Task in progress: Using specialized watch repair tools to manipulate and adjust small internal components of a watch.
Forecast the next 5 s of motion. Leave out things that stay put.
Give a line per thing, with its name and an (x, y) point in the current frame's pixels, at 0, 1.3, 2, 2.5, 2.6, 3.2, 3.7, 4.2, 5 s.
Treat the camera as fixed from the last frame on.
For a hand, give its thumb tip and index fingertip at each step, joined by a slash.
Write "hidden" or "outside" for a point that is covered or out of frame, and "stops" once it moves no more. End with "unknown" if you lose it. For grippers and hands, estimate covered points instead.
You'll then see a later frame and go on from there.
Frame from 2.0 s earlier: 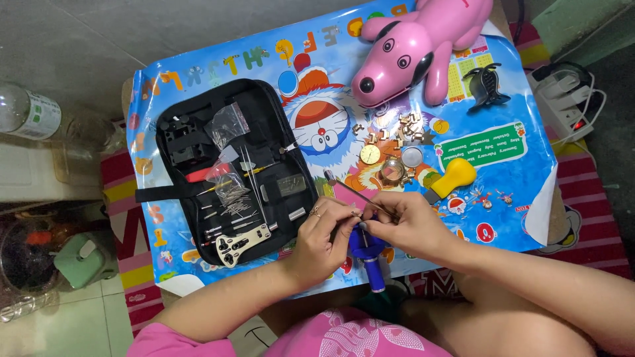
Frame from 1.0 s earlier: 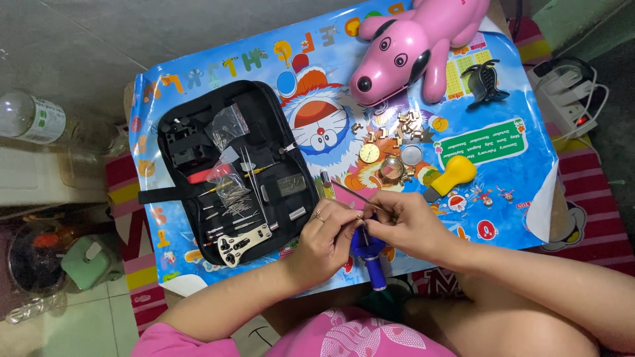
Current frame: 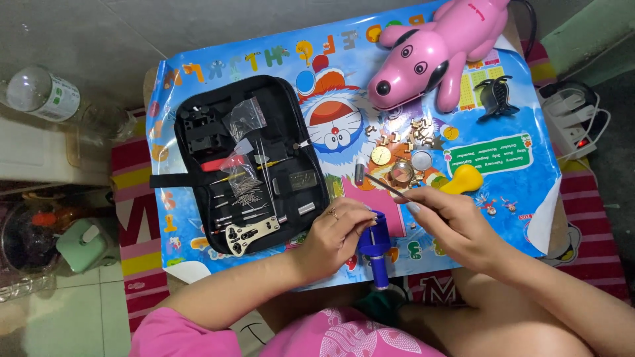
small watchmaker's hammer: (399, 194) (432, 231) (436, 230) (443, 247) (436, 232) (435, 228) (395, 214) (390, 216) (433, 239)
left hand: (371, 218)/(376, 217) (365, 226)/(378, 222) (370, 225)/(381, 221) (369, 226)/(379, 222) (368, 225)/(380, 221) (369, 227)/(379, 222) (371, 219)/(379, 220) (367, 221)/(378, 221) (367, 231)/(375, 223)
right hand: (416, 202)/(392, 200) (458, 235)/(446, 223) (460, 235)/(454, 223) (468, 243)/(453, 235) (464, 237)/(453, 226) (461, 236)/(453, 221) (398, 224)/(381, 218) (393, 219)/(377, 217) (455, 252)/(448, 235)

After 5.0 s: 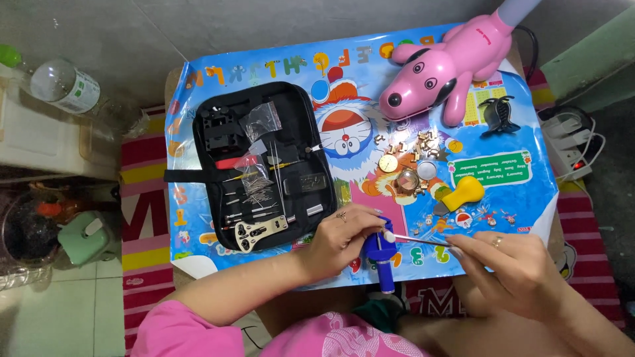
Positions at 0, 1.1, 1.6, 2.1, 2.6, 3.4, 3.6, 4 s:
small watchmaker's hammer: (437, 243) (447, 255) (441, 241) (446, 245) (449, 249) (444, 254) (445, 253) (441, 243)
right hand: (457, 256)/(452, 239) (467, 261)/(463, 246) (462, 253)/(463, 248) (466, 255)/(467, 252) stops

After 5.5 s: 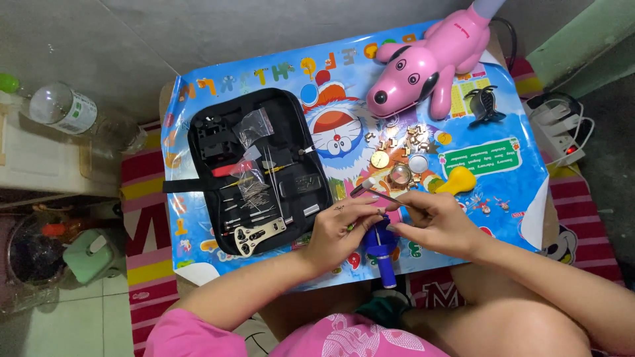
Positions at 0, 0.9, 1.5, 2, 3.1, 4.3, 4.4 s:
small watchmaker's hammer: (399, 201) (384, 199) (382, 205) (387, 204) (431, 226) (450, 243) (445, 228)
right hand: (397, 224)/(387, 208) (385, 222)/(376, 216) (389, 223)/(378, 219) (395, 218)/(386, 214) (452, 236)/(448, 228) (468, 248)/(459, 238) (465, 237)/(460, 232)

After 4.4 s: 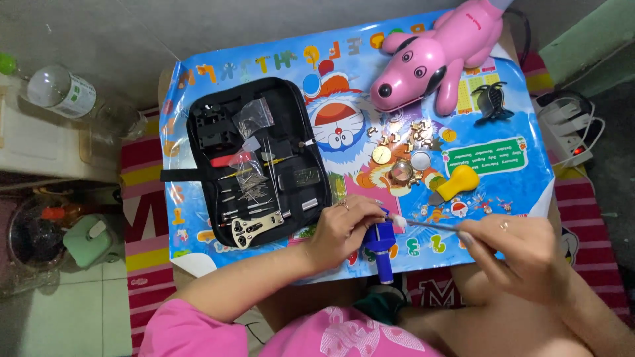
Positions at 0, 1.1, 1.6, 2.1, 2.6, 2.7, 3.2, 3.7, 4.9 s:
small watchmaker's hammer: (444, 228) (408, 194) (376, 201) (478, 175) (492, 174) (490, 176) (481, 177) (485, 179) (568, 159)
small metal watch band link: hidden hidden hidden (428, 210) (443, 226) (443, 229) (439, 237) (439, 249) hidden
thin metal pin punch: hidden (344, 201) (306, 165) hidden hidden hidden hidden hidden hidden
left hand: (376, 220)/(381, 215) (368, 198)/(364, 194) (319, 174)/(297, 149) (406, 236)/(417, 222) (430, 241)/(432, 228) (431, 247)/(430, 231) (431, 260)/(430, 241) (426, 268)/(435, 252) (395, 221)/(380, 224)
right hand: (464, 238)/(460, 232) (407, 212)/(399, 205) (379, 219)/(372, 213) (442, 209)/(442, 202) (444, 223)/(441, 216) (443, 229)/(442, 220) (433, 235)/(437, 225) (430, 240)/(433, 233) (493, 193)/(485, 185)

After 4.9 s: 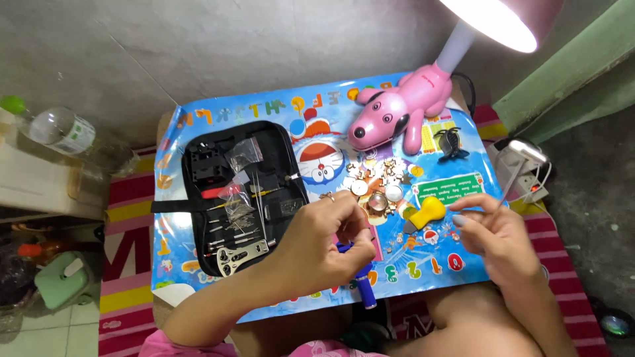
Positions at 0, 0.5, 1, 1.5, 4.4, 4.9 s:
small watchmaker's hammer: (510, 186) (468, 212) (439, 210) stops
left hand: (369, 238)/(356, 242) (352, 235)/(341, 239) (348, 216)/(344, 221) (328, 217)/(345, 183) unknown
right hand: (457, 219)/(451, 212) (471, 222)/(472, 218) (452, 231)/(463, 223) (386, 294)/(379, 291) unknown

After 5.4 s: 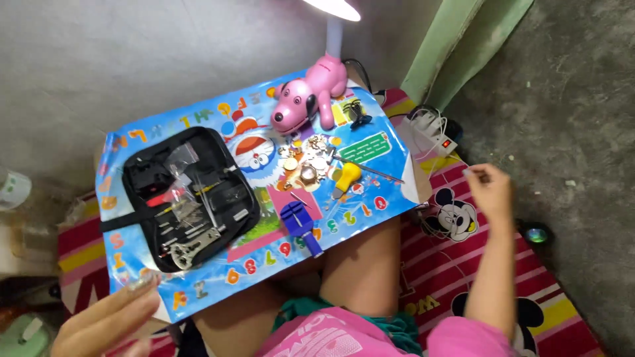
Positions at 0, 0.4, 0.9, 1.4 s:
left hand: (161, 340)/(165, 283) (317, 315)/(328, 287) (401, 255)/(414, 228) (348, 307)/(375, 294)
right hand: (466, 174)/(466, 171) (432, 202)/(431, 196) (432, 206)/(433, 196) (407, 193)/(416, 163)

